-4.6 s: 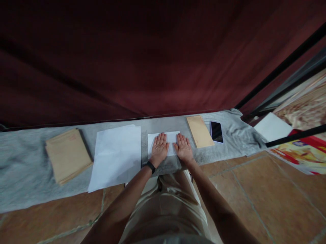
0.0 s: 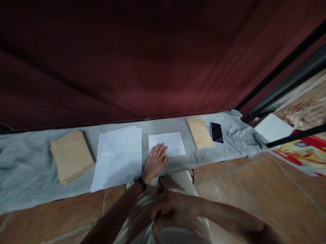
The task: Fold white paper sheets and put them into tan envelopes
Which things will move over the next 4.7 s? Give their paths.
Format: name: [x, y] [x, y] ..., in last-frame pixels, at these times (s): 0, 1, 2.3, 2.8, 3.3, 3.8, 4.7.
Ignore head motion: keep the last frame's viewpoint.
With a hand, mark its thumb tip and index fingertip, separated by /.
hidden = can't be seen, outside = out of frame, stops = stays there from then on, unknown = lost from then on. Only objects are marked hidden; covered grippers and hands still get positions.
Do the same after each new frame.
right hand: [154, 238]/[149, 235] [169, 158]/[173, 148] [166, 153]/[163, 146] [169, 149]/[167, 141] [170, 149]/[169, 142] [170, 150]/[169, 142] [170, 152]/[168, 144]

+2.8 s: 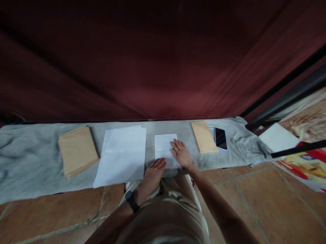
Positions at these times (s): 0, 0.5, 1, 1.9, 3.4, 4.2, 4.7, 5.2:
left hand: [160, 171]/[168, 164] [172, 149]/[172, 141] [168, 150]/[167, 140] [173, 173]/[175, 162] [159, 171]/[165, 163] [159, 169]/[163, 166] [153, 167]/[161, 162] [158, 154]/[158, 156]
right hand: [172, 150]/[171, 143] [174, 151]/[172, 144] [173, 152]/[172, 143] [174, 154]/[172, 145] [178, 170]/[176, 158] [182, 169]/[176, 160] [181, 168]/[176, 164] [180, 153]/[178, 154]

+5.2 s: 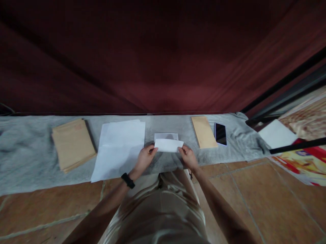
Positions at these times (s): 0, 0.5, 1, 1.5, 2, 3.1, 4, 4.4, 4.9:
left hand: [157, 149]/[157, 151] [156, 145]/[155, 148] [155, 143]/[154, 145] [156, 142]/[154, 145] [155, 144]/[155, 143] [164, 147]/[165, 138] [167, 148]/[167, 139] stops
right hand: [179, 148]/[177, 149] [178, 145]/[179, 143] [177, 143]/[180, 139] [177, 142]/[177, 138] [167, 147]/[169, 139] [169, 147]/[171, 138] [170, 147]/[172, 139] [175, 145]/[177, 137] [166, 147]/[166, 138]

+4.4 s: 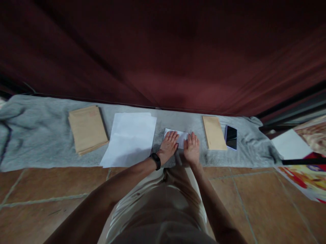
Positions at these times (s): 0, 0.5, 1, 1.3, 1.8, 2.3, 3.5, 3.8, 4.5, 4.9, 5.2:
left hand: [177, 144]/[178, 136] [175, 145]/[178, 136] [174, 143]/[173, 133] [172, 142]/[169, 131] [179, 143]/[178, 133] [172, 140]/[169, 131] [172, 142]/[170, 133] [166, 133]/[166, 126] [167, 132]/[166, 129] stops
right hand: [185, 142]/[187, 134] [175, 143]/[176, 134] [180, 144]/[183, 135] [182, 145]/[186, 136] [182, 145]/[186, 136] [183, 145]/[186, 136] [181, 148]/[184, 140] stops

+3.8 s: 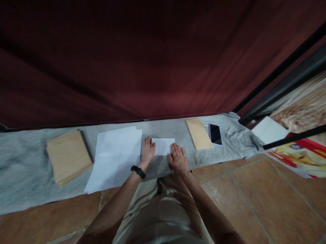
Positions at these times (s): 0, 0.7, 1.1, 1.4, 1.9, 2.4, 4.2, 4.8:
folded white paper sheet: [163, 146] [162, 146] [163, 147] [162, 147] [163, 147] [163, 147] [163, 148] [172, 139]
left hand: [153, 144]/[153, 136] [154, 142]/[153, 139] [153, 141]/[152, 141] [155, 140]/[153, 140] [153, 140]/[154, 142] [152, 141]/[154, 143] [156, 149]/[149, 142] [158, 146]/[155, 141]
right hand: [170, 155]/[171, 146] [170, 154]/[171, 146] [170, 154]/[171, 145] [170, 154]/[171, 144] [171, 154]/[171, 145] [162, 151]/[164, 143] [165, 158]/[167, 148] [172, 147]/[167, 146]

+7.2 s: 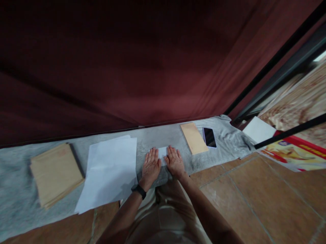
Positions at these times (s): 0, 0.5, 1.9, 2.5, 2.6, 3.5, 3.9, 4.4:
left hand: [158, 161]/[158, 151] [162, 160]/[161, 150] [163, 162]/[161, 152] [161, 166]/[162, 156] [162, 167]/[163, 156] [163, 167]/[164, 155] [163, 167]/[163, 157] [165, 162]/[165, 152]
right hand: [166, 158]/[167, 148] [169, 158]/[171, 149] [167, 159]/[167, 150] [165, 161]/[164, 152] [165, 161]/[165, 152] [171, 163]/[172, 153] stops

